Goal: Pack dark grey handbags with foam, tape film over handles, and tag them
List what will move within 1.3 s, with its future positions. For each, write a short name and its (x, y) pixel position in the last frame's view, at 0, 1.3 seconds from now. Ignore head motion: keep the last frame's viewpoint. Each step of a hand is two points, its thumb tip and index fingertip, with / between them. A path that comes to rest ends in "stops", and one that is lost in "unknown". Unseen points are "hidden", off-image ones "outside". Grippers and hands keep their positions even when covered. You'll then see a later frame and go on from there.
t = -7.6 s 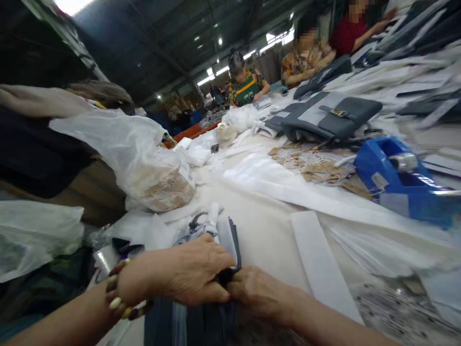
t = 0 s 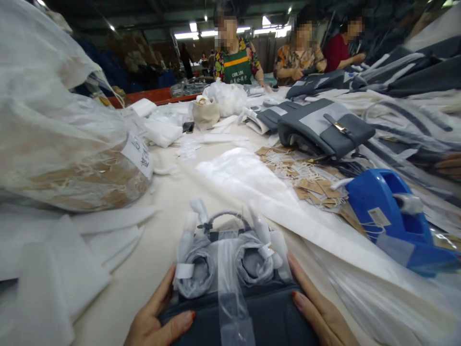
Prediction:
dark grey handbag with film-wrapped straps: (232, 303) (204, 265)
right hand: (294, 290)/(286, 258) (123, 335)/(147, 323)

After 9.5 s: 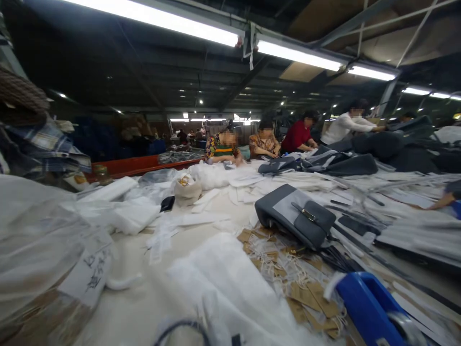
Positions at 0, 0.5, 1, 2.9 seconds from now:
dark grey handbag with film-wrapped straps: hidden hidden (239, 202) (225, 293)

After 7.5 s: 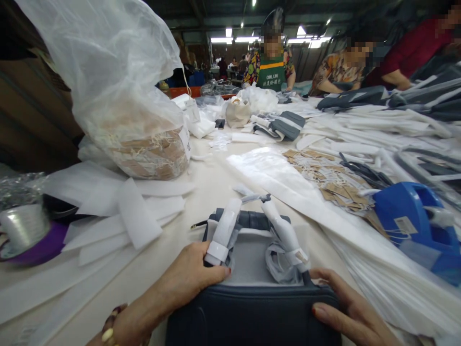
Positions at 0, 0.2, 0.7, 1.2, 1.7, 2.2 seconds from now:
dark grey handbag with gold buckle and foam wrap: (254, 296) (254, 299) (254, 296) (254, 289) (256, 283) (255, 296)
left hand: (227, 271)/(220, 269) (221, 267)/(225, 258) (223, 264)/(226, 253) (206, 295)/(230, 255) (223, 263)/(224, 233) (258, 225)/(261, 222)
right hand: (315, 298)/(298, 276) (317, 305)/(296, 267) (330, 330)/(292, 288) (316, 310)/(288, 284) (297, 286)/(277, 265) (298, 296)/(281, 271)

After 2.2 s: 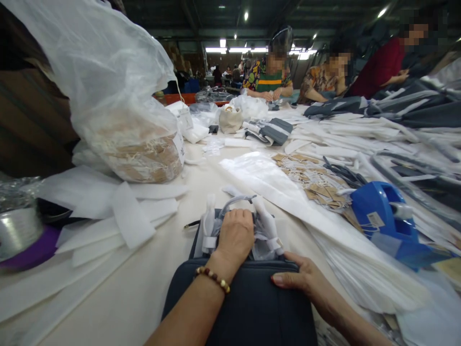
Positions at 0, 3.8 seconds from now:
dark grey handbag with gold buckle and foam wrap: (241, 284) (236, 243)
left hand: (245, 221)/(249, 219) (238, 205)/(237, 216)
right hand: (277, 278)/(265, 260) (440, 250)/(424, 246)

